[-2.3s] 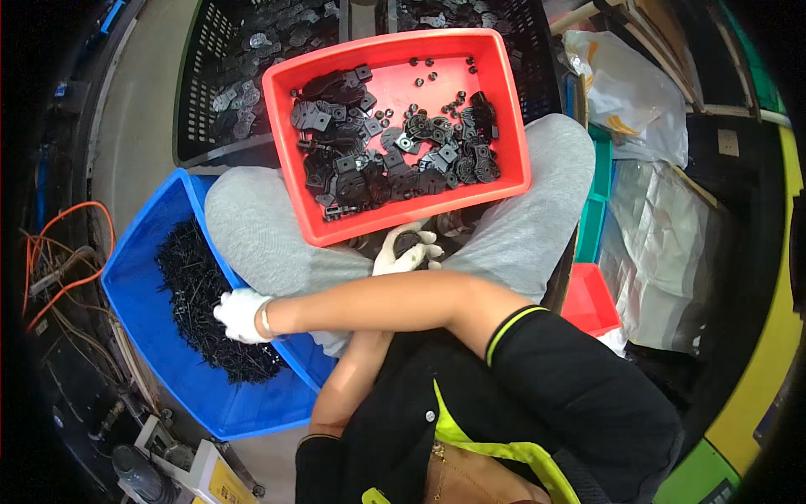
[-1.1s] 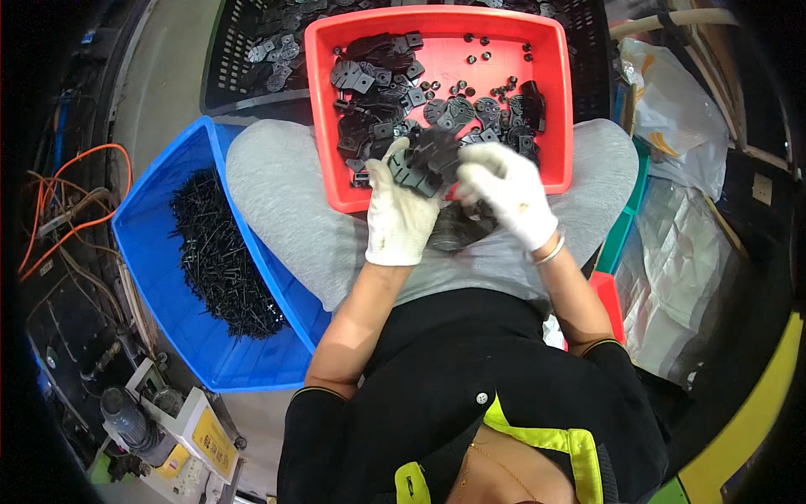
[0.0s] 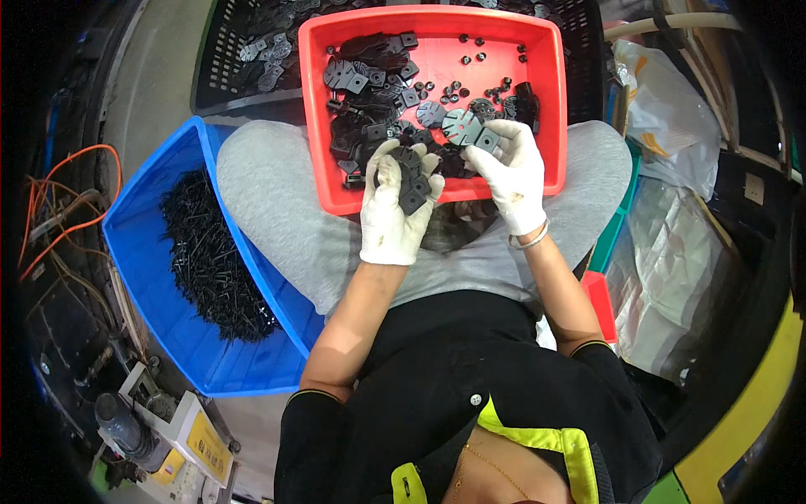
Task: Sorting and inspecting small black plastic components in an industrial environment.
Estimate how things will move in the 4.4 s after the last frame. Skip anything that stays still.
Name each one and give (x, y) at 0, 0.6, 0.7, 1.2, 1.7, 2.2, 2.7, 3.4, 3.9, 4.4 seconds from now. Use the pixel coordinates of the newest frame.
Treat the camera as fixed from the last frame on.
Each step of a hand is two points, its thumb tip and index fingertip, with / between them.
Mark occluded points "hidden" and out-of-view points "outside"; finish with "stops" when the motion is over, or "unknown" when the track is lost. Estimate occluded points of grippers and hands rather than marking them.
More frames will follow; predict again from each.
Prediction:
black plastic disc with square tab: (409, 183) (369, 207) (365, 206) (374, 201) (378, 203) (368, 204) (370, 202) (371, 205) (374, 205) (379, 205)
stack of black plastic discs: (469, 130) (394, 176) (393, 177) (399, 173) (410, 171) (407, 169) (407, 166) (408, 167) (406, 183) (417, 182)
left hand: (384, 159)/(392, 142) (370, 193)/(371, 147) (364, 190)/(365, 147) (366, 196)/(369, 143) (388, 208)/(386, 146) (375, 208)/(368, 146) (378, 204)/(368, 143) (387, 212)/(376, 146) (396, 219)/(385, 137) (399, 223)/(395, 137)
right hand: (467, 152)/(484, 128) (403, 218)/(408, 190) (434, 161)/(439, 143) (439, 164)/(451, 142) (416, 194)/(428, 178) (479, 140)/(475, 121) (490, 149)/(498, 130) (410, 196)/(440, 149) (415, 206)/(416, 158) (420, 207)/(427, 151)

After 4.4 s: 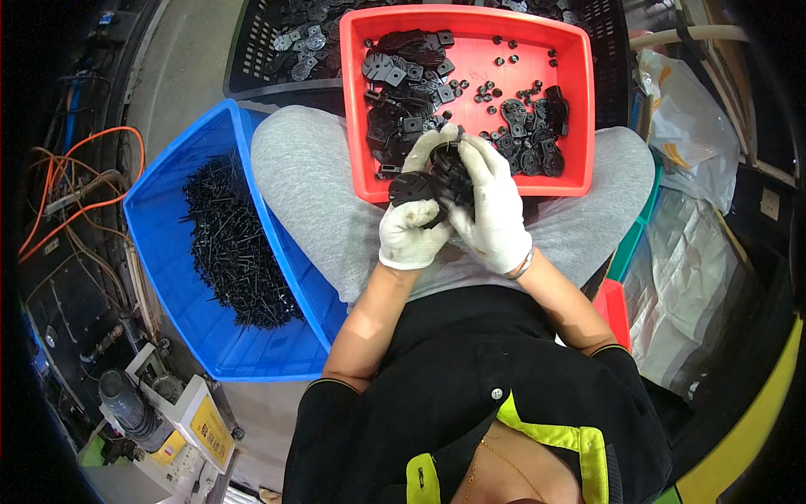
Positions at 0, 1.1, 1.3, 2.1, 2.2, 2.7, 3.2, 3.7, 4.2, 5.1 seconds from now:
black plastic disc with square tab: (414, 193) (415, 194) (420, 190) (437, 174) (449, 164) (286, 186) hidden hidden hidden hidden
stack of black plastic discs: (452, 174) (455, 176) (453, 176) (560, 24) hidden hidden hidden hidden hidden hidden
black plastic disc with square tab: hidden hidden hidden hidden hidden hidden (482, 124) (428, 172) (410, 212) hidden
right hand: (452, 200)/(463, 144) (453, 199)/(480, 138) (453, 197)/(479, 138) (550, 43)/(556, 35) (572, 10)/(568, 9) (466, 132)/(467, 118) (477, 123)/(481, 117) (460, 182)/(454, 171) (442, 156)/(445, 130) (467, 221)/(458, 211)

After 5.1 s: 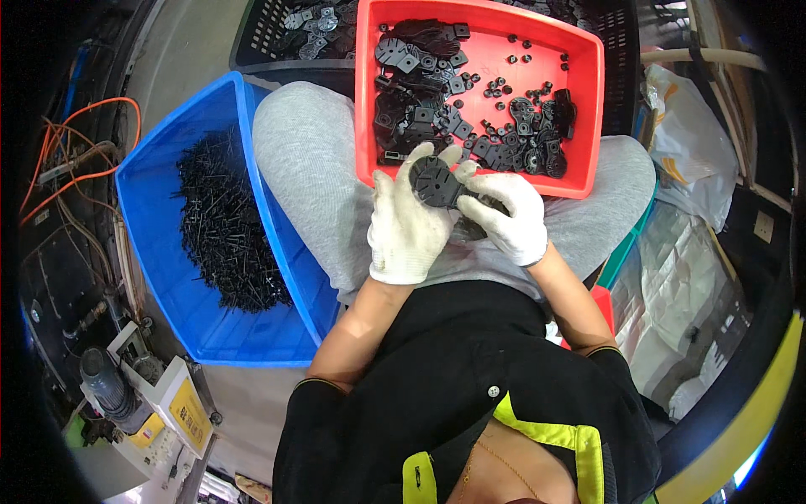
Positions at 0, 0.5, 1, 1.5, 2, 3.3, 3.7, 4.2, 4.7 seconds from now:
black plastic disc with square tab: hidden hidden (407, 211) (406, 208) (404, 206) (399, 206) (414, 196) (409, 194) (411, 185)
stack of black plastic discs: (437, 184) (436, 184) (426, 180) (426, 177) (426, 179) (424, 177) (434, 166) (435, 170) (436, 161)
left hand: (364, 169)/(428, 145) (391, 188)/(426, 140) (402, 191)/(412, 149) (397, 195)/(405, 148) (393, 187)/(410, 148) (384, 190)/(399, 146) (400, 186)/(412, 139) (396, 183)/(405, 139) (397, 172)/(409, 128)
right hand: (467, 214)/(460, 202) (462, 235)/(451, 218) (463, 135)/(475, 117) (447, 195)/(459, 170) (443, 149)/(432, 134) (438, 137)/(427, 113) (453, 154)/(466, 150) (436, 100)/(437, 87) (489, 109)/(484, 104)

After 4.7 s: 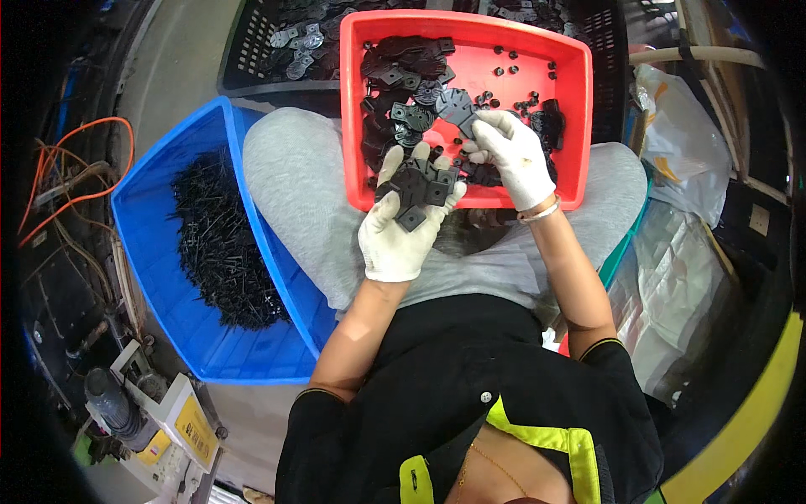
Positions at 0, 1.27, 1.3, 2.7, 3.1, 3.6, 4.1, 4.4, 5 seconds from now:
black plastic disc with square tab: (402, 208) (405, 188) (405, 188) (407, 187) (409, 188) (494, 107) outside outside hidden
stack of black plastic discs: (426, 183) (435, 186) (435, 186) (442, 185) (441, 178) (555, 121) (585, 122) (577, 115) (571, 112)
left hand: (387, 197)/(397, 149) (417, 195)/(417, 138) (416, 195)/(418, 139) (415, 199)/(424, 144) (425, 195)/(422, 144) (487, 108)/(481, 72) outside outside outside
right hand: (477, 125)/(472, 119) (444, 208)/(451, 158) (446, 210)/(451, 160) (495, 214)/(507, 208) (445, 213)/(450, 193) (543, 122)/(544, 115) (584, 120)/(581, 113) (581, 114)/(571, 106) (571, 110)/(564, 101)

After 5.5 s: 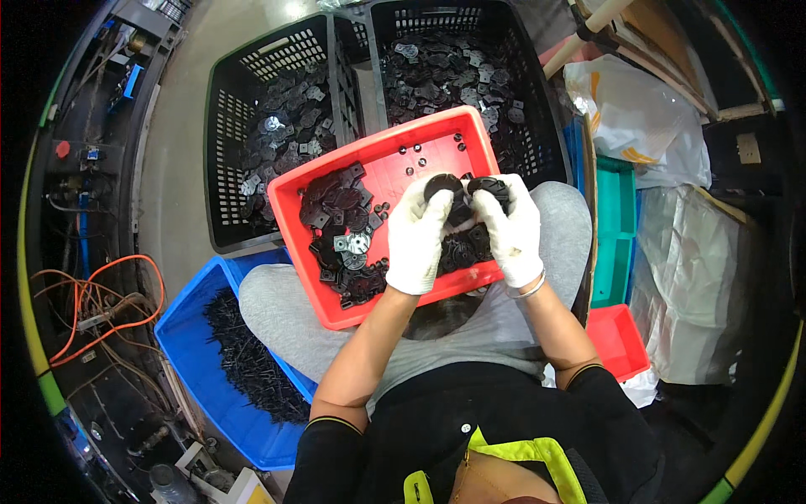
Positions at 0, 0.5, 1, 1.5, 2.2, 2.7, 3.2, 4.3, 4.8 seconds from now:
stack of black plastic discs: (469, 197) (481, 197) (447, 194) (466, 190) (479, 188) (448, 237) (437, 278) (437, 270) (433, 267)
small trimming blade: hidden hidden hidden hidden hidden (528, 161) (467, 241) (477, 236) (469, 261)
left hand: (446, 193)/(445, 173) (446, 199)/(458, 184) (444, 185)/(444, 178) (462, 185)/(462, 178) (473, 179)/(474, 174) (424, 204)/(452, 219) (462, 270)/(469, 265) (442, 276)/(446, 258) (452, 275)/(445, 263)
right hand: (476, 195)/(478, 183) (498, 187)/(486, 183) (528, 167)/(522, 161) (600, 38)/(606, 28) (636, 45)/(636, 47) (547, 161)/(538, 162) (449, 252)/(440, 247) (493, 238)/(489, 241) (488, 257)/(490, 264)

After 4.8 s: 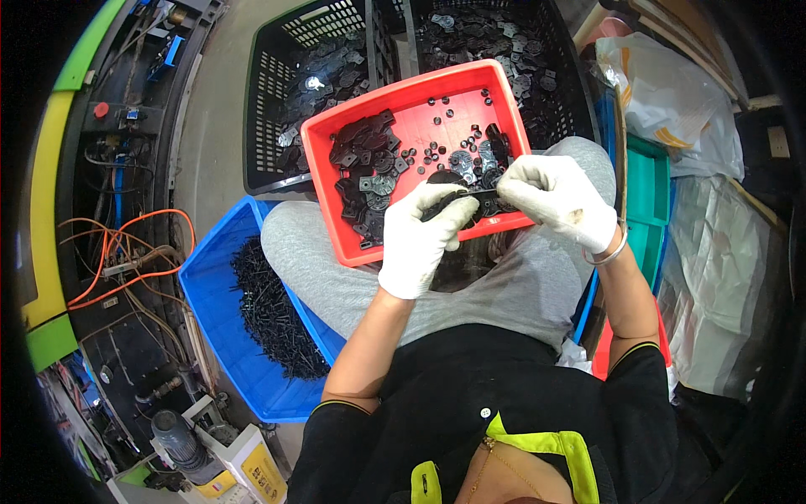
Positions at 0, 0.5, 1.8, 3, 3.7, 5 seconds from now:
stack of black plastic discs: (451, 197) (445, 196) (429, 205) (448, 200) (433, 221) (445, 166)
small trimming blade: (486, 192) (477, 181) (489, 183) (476, 193) (466, 207) (543, 157)
left hand: (469, 204)/(464, 195) (462, 198)/(460, 196) (453, 204)/(445, 192) (447, 197)/(449, 195) (413, 186)/(445, 214) (459, 169)/(427, 132)
right hand: (505, 187)/(508, 199) (493, 180)/(491, 194) (507, 189)/(497, 209) (498, 192)/(492, 204) (488, 199)/(480, 216) (551, 166)/(539, 163)

